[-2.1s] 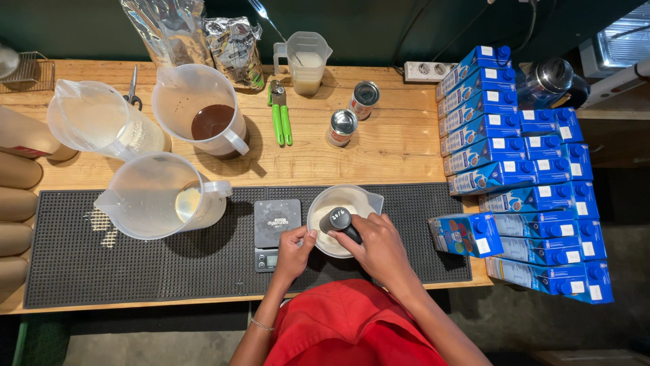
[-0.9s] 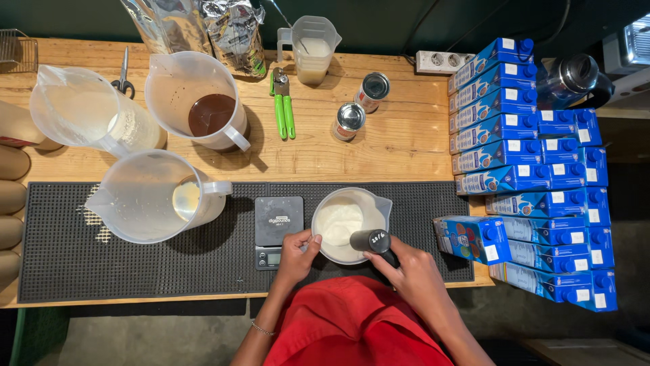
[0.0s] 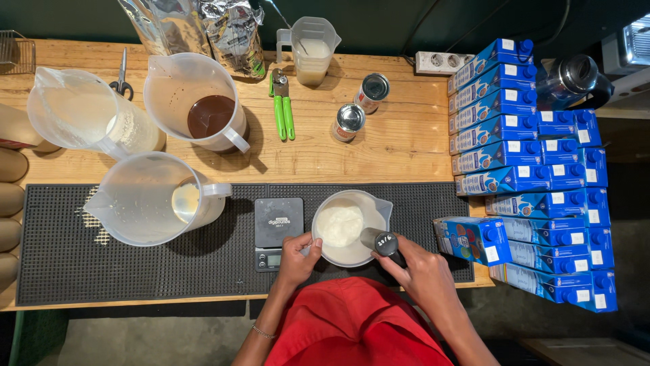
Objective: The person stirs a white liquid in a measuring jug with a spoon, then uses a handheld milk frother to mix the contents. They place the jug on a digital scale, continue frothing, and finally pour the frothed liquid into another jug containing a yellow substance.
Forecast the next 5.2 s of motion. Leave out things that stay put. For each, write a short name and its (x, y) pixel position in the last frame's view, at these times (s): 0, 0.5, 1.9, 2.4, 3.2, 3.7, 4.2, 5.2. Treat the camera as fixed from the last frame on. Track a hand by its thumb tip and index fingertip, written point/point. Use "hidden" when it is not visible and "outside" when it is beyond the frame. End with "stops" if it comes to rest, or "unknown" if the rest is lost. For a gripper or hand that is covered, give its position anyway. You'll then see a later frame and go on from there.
black handheld milk frother: (382, 243) (369, 259) (362, 210) (349, 241) (381, 237) (377, 227) (361, 225) (362, 223)
left hand: (320, 240)/(308, 256) (321, 247)/(311, 262) (316, 232)/(324, 237) stops
right hand: (379, 258)/(387, 242) (363, 276)/(373, 263) (354, 224)/(373, 218) (342, 255)/(361, 253) (375, 253)/(389, 245) (371, 243)/(389, 237) (356, 238)/(374, 229) (359, 239)/(376, 227)

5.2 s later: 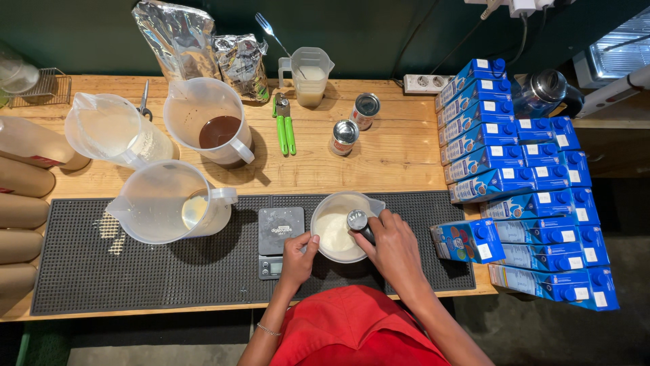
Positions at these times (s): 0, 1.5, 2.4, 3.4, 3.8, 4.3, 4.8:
black handheld milk frother: (357, 222) (361, 211) (346, 213) (341, 222) (340, 225) (349, 219) (350, 212)
right hand: (355, 237)/(371, 226) (355, 223)/(372, 219) (339, 225)/(356, 223) (332, 232)/(351, 235) (337, 238)/(354, 239) (347, 233)/(361, 225) (346, 224)/(360, 213)

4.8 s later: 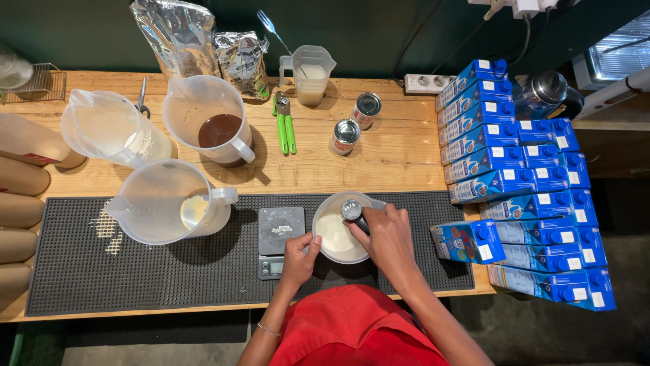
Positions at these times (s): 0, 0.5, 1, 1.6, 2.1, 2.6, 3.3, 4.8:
black handheld milk frother: (352, 212) (341, 211) (333, 216) (346, 218) (350, 213) (347, 207) (334, 217) (341, 212)
right hand: (348, 224)/(362, 214) (336, 222)/(349, 213) (330, 229)/(346, 226) (347, 231)/(360, 225) (350, 228)/(363, 220) (348, 222)/(360, 214) (333, 230)/(345, 227) (334, 218)/(356, 221)

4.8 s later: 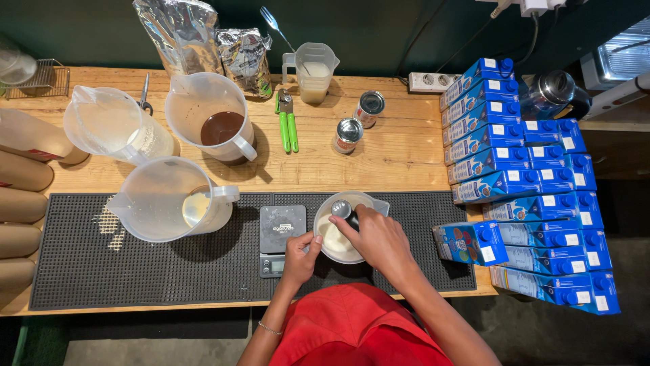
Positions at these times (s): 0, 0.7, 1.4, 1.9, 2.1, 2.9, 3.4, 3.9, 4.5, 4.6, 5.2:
clear measuring jug of white liquid: (348, 227) (348, 227) (349, 227) (348, 228) (348, 228) (348, 227) (350, 231) (354, 242) (356, 249) stops
black handheld milk frother: (342, 211) (334, 214) (346, 215) (352, 207) (355, 205) (350, 206) (350, 227) (375, 242) (387, 259) (378, 258) (358, 248)
left hand: (319, 237)/(327, 245) (319, 237)/(325, 247) (319, 237)/(326, 245) (319, 236)/(326, 246) (319, 236)/(325, 247) (317, 237)/(325, 245) (322, 242)/(327, 251) (326, 254)/(327, 267) (330, 263)/(325, 277) (331, 263)/(325, 276) (335, 267)/(327, 283)
right hand: (335, 218)/(358, 221) (328, 220)/(348, 229) (340, 223)/(362, 231) (343, 215)/(364, 219) (346, 212)/(365, 214) (342, 212)/(361, 221) (346, 232)/(366, 245) (369, 249)/(385, 259) (382, 265)/(392, 273) (370, 265)/(385, 272) (349, 257)/(370, 257)

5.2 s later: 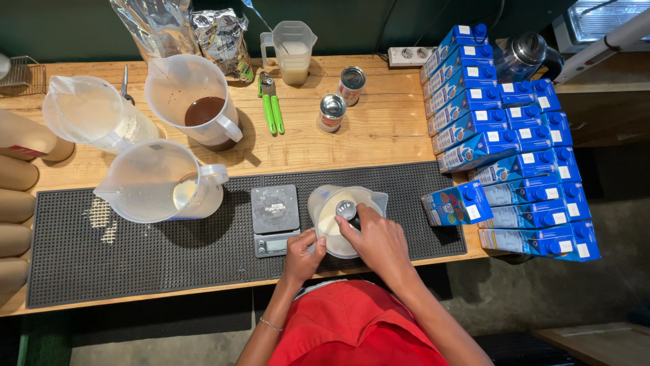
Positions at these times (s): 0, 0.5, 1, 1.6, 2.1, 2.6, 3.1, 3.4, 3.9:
right hand: (338, 219)/(359, 221) (334, 217)/(351, 211) (333, 219)/(348, 225) (329, 217)/(350, 220) (332, 210)/(345, 216) (332, 213)/(352, 212) (331, 221)/(350, 223) (340, 226)/(350, 225) (347, 224)/(356, 221)

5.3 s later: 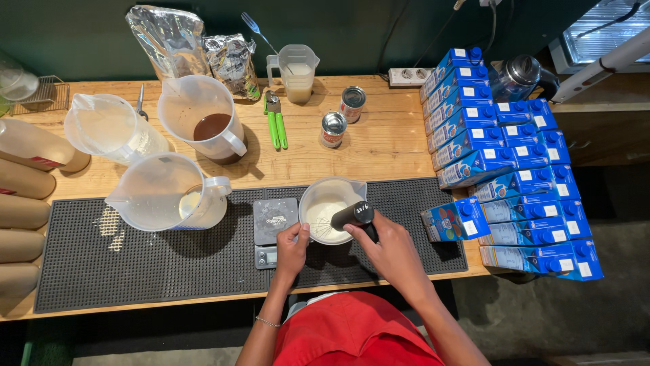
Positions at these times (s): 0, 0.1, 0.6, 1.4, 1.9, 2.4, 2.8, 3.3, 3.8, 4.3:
clear measuring jug of white liquid: (331, 210) (331, 211) (331, 211) (334, 218) (334, 218) (334, 218) (334, 218) (327, 215) (360, 210) (369, 205)
black handheld milk frother: (355, 216) (356, 215) (369, 211) (416, 132) (338, 47) (310, 57) (312, 64) stops
left hand: (306, 225)/(312, 238) (306, 224)/(313, 236) (306, 225)/(309, 242) (274, 160)/(287, 174) (286, 106)/(295, 109) (289, 122)/(299, 126) (285, 167)/(295, 167) (309, 208)/(312, 195) (329, 206)/(342, 198) (335, 208)/(340, 194)
right hand: (349, 224)/(353, 216) (350, 225)/(357, 214) (364, 218)/(368, 219) (428, 136)/(417, 162) (324, 48)/(333, 57) (307, 66)/(315, 68) (355, 112)/(362, 101) (359, 216)/(355, 199) (401, 205)/(384, 189) (405, 207)/(393, 192)

